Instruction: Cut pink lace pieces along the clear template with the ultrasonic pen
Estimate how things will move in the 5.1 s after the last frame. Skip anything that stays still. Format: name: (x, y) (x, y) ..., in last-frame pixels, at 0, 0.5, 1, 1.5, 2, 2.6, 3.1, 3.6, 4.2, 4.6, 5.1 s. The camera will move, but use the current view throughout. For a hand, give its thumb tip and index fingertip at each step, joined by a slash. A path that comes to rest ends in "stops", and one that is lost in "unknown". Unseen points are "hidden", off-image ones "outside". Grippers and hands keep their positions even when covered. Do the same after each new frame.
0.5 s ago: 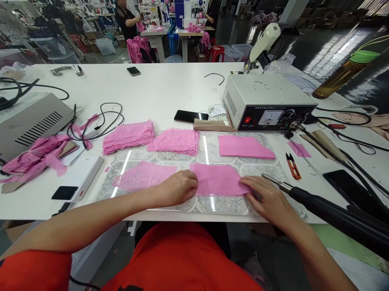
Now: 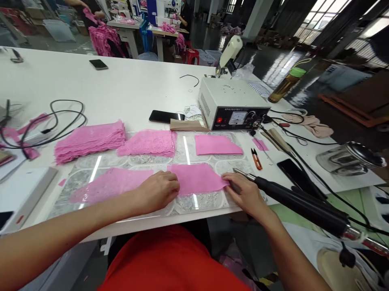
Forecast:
sheer pink fabric piece: (196, 179) (189, 172) (188, 170) (189, 169) (189, 176) (133, 186) (117, 192) (116, 193) (108, 183) stops
left hand: (177, 191)/(174, 196) (226, 184)/(225, 184) (222, 180)/(221, 188) (222, 180)/(220, 187) (189, 153)/(188, 160) (117, 158)/(114, 166) (77, 194)/(83, 198) (86, 208)/(98, 196) (169, 189)/(181, 178) (167, 195)/(178, 182) (168, 195)/(181, 184)
right hand: (228, 185)/(222, 179) (227, 185)/(223, 180) (228, 183)/(225, 180) (228, 183)/(226, 181) (231, 191)/(228, 187) (161, 187)/(162, 191) (134, 202)/(128, 208) (143, 207)/(128, 209) (230, 191)/(225, 184) (225, 192)/(220, 181) (230, 190)/(225, 181)

